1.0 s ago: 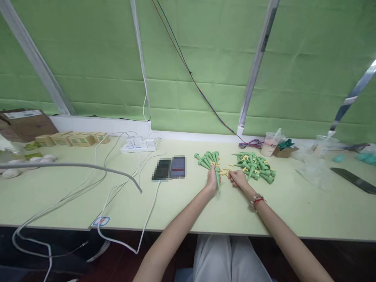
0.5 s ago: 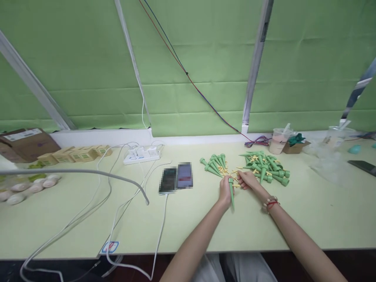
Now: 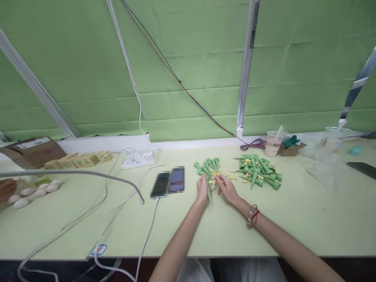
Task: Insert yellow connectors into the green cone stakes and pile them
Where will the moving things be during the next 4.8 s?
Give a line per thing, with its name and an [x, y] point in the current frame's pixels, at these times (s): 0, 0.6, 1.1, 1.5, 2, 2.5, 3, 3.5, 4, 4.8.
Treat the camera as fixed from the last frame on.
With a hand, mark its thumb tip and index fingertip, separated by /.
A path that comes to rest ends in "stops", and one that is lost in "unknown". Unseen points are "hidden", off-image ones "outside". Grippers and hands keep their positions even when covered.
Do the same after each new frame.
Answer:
yellow connector: [213, 183] [215, 188] [216, 181] [215, 187] [219, 192] [217, 184] [215, 181] [216, 185] [215, 189] [215, 183]
left hand: [205, 172]/[208, 178] [209, 178]/[213, 180] [209, 174]/[215, 177] [212, 176]/[219, 179] [216, 183]/[219, 185] [211, 172]/[218, 179] [210, 172]/[215, 178] [213, 177]/[220, 182] [212, 181]/[219, 183] [211, 174]/[217, 179]
right hand: [217, 178]/[214, 181] [214, 182]/[217, 194] [217, 178]/[217, 193] [215, 184]/[221, 196] [215, 187]/[222, 196] [215, 185]/[219, 194] [215, 180]/[216, 188] [217, 186]/[218, 194] [216, 187]/[218, 197] [218, 181]/[216, 187]

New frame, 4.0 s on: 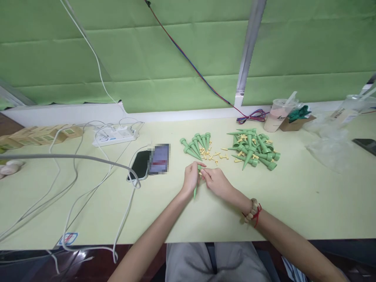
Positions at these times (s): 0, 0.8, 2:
left hand: [198, 163]/[206, 166] [196, 156]/[204, 161] [193, 160]/[201, 161]
right hand: [201, 171]/[203, 182] [204, 165]/[201, 171] [198, 167]/[200, 178]

